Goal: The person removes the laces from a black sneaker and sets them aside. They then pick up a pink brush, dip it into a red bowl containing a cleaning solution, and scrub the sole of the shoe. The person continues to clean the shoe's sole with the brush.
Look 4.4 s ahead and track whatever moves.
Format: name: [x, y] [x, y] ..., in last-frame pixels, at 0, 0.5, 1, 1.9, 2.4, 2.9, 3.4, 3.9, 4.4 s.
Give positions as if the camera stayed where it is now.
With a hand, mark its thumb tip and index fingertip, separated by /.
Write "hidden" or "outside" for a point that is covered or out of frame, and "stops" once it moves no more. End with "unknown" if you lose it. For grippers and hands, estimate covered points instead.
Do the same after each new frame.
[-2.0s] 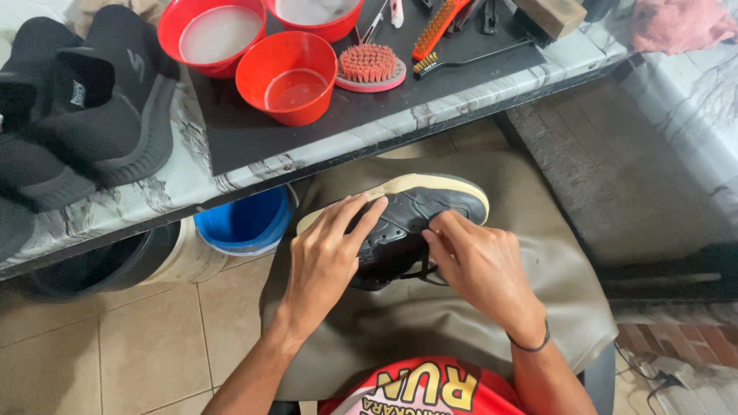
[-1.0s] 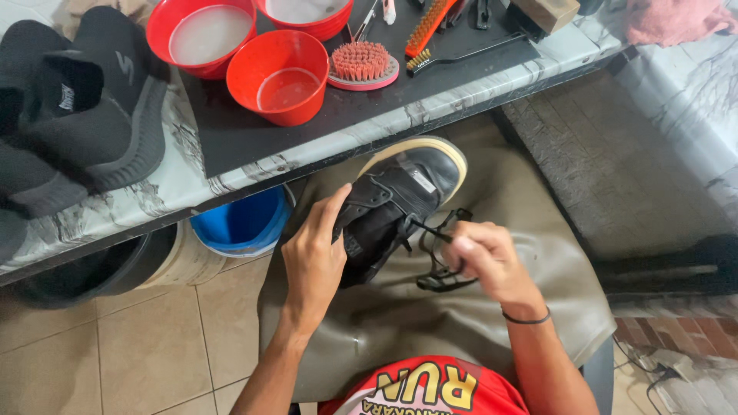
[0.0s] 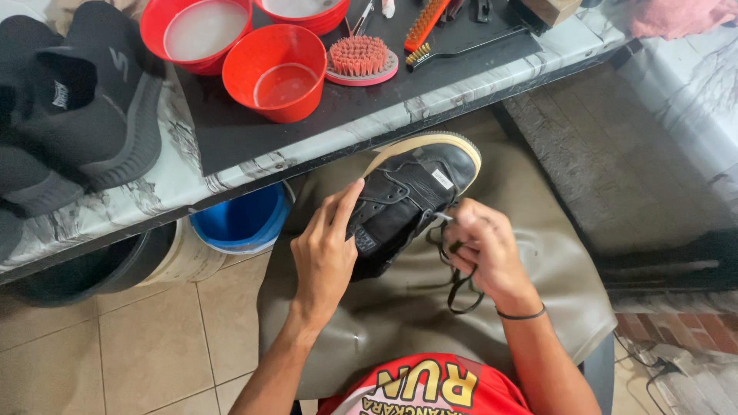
black sneaker with cream midsole: [401, 202] [404, 213] [391, 212] [393, 214] [391, 236] [455, 272] stops
black shoelace: [455, 263] [451, 248] [435, 243] [449, 255] [475, 254] [474, 260] [405, 200] [423, 200] [463, 242]
left hand: [349, 220]/[368, 189] [355, 223]/[385, 197] [347, 234]/[385, 203] [325, 243]/[382, 202] [345, 252]/[360, 209] [462, 331]/[459, 278] [329, 105]/[358, 151] [395, 90]/[409, 132] [472, 235]/[446, 268]
right hand: [459, 221]/[459, 244] [437, 232]/[431, 215] [432, 228]/[421, 225] [434, 239]/[433, 235] [440, 256]/[440, 246] [512, 198]/[483, 223] [465, 197]/[450, 198] [474, 229]/[430, 186] [491, 200]/[487, 238]

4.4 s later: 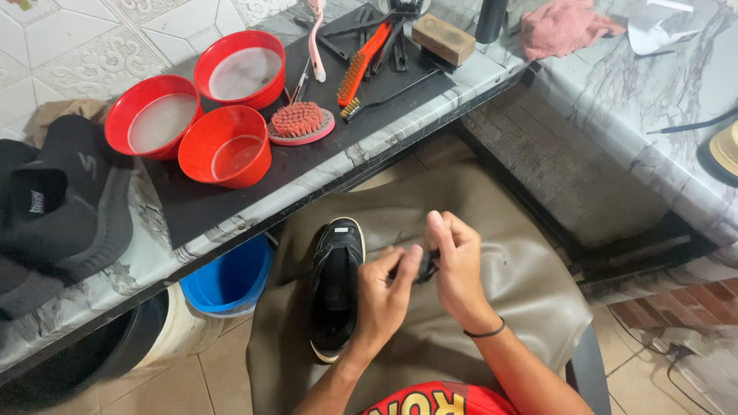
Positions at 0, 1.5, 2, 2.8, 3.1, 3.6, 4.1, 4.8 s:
black sneaker with cream midsole: [336, 288] [336, 288] [325, 288] [390, 289] [452, 220] [454, 229] [408, 311] [399, 330]
black shoelace: [423, 266] hidden [658, 69] stops
small silver lace tag: [340, 229] [340, 229] [340, 229] [340, 229] [340, 229] [340, 229] [340, 229] [406, 275]
left hand: [420, 259]/[404, 294] [393, 289]/[394, 250] [344, 355]/[335, 336] [394, 386]/[385, 365] [453, 341]/[453, 328] [390, 288]/[415, 272] [354, 301]/[355, 224] [414, 292]/[374, 239]
right hand: [433, 223]/[438, 258] [565, 97]/[549, 138] [486, 231]/[477, 207] [478, 312]/[459, 275] [486, 290]/[444, 283] [464, 298]/[454, 251] [448, 341]/[422, 329] [421, 284]/[404, 274]

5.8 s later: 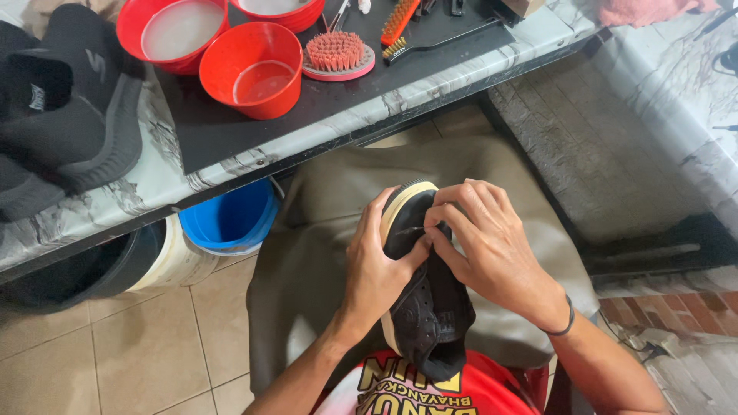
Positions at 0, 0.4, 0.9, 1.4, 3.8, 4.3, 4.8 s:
black sneaker with cream midsole: [424, 286] [392, 272] [367, 275] [345, 244] stops
small silver lace tag: [428, 229] [453, 190] [447, 185] [429, 201] outside hidden hidden
left hand: [433, 244]/[397, 190] [388, 223]/[355, 194] [345, 218]/[328, 192] [418, 190]/[415, 175] outside outside outside
right hand: [433, 233]/[436, 231] [464, 198]/[460, 201] [490, 194]/[454, 180] [470, 215]/[433, 201] unknown

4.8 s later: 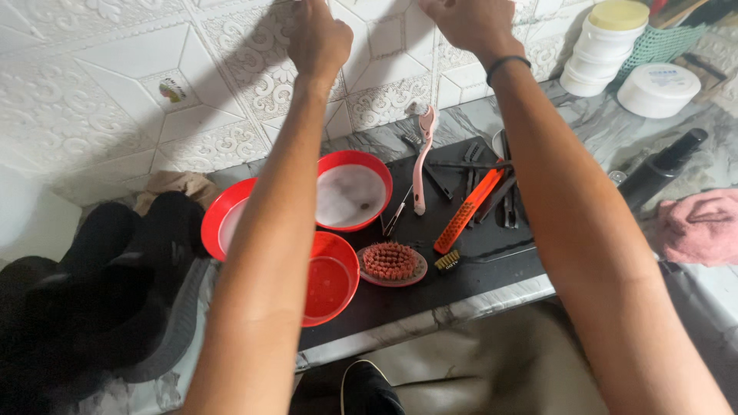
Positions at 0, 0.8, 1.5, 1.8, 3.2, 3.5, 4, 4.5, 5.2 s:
black sneaker with cream midsole: [367, 392] [367, 392] outside outside outside outside [427, 410] [405, 375] [404, 346]
olive leather sheet: [484, 363] [484, 363] [484, 363] [484, 363] [484, 363] [484, 363] outside outside outside
left hand: [332, 27]/outside outside outside/[402, 393] outside/[416, 383] outside/[464, 376] outside/[460, 387] outside/[415, 391] outside/[379, 358] outside/[356, 371]
right hand: outside/[449, 14] outside outside outside outside outside outside outside outside

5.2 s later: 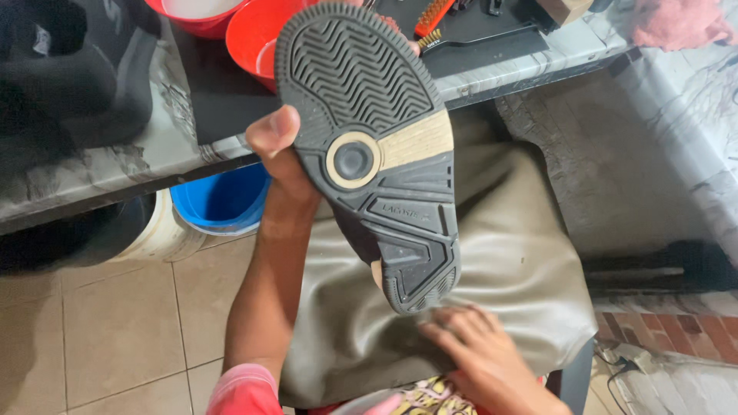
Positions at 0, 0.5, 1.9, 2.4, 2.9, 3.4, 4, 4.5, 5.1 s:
black sneaker with cream midsole: [375, 161] [365, 186] [399, 265] [393, 255] [402, 260] [402, 251] [396, 240] stops
pink oval scrub brush: [372, 39] [372, 39] [372, 39] [372, 39] [373, 37] outside outside outside outside
olive leather sheet: [467, 259] [458, 270] [448, 251] [449, 260] [450, 219] stops
left hand: [289, 120]/[340, 81] [288, 143]/[342, 70] [360, 179]/[405, 186] [344, 197]/[399, 181] [364, 188]/[408, 188] stops
right hand: [457, 378]/[426, 332] outside/[529, 351] [568, 186]/[579, 182] [525, 189]/[540, 174] [376, 74]/outside outside outside outside outside

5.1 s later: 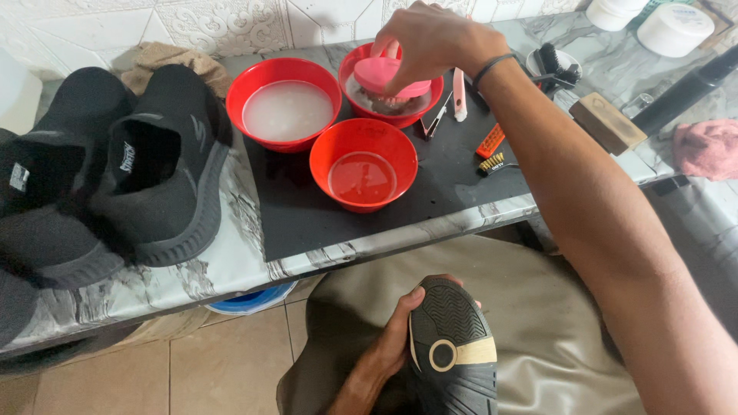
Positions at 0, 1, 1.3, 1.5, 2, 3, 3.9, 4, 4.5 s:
black sneaker with cream midsole: [453, 352] [453, 351] [454, 357] [454, 351] [452, 347] [457, 362] stops
pink oval scrub brush: [390, 77] [432, 13] [436, 38] [445, 23] [390, 48] [394, 63] [376, 70] stops
right hand: [385, 101]/[378, 66] [442, 31]/[446, 17] [439, 14]/[431, 28] outside/[416, 7] [386, 79]/[390, 27] [385, 99]/[396, 58] [372, 93]/[400, 83] [371, 90]/[385, 74] [366, 91]/[383, 76]

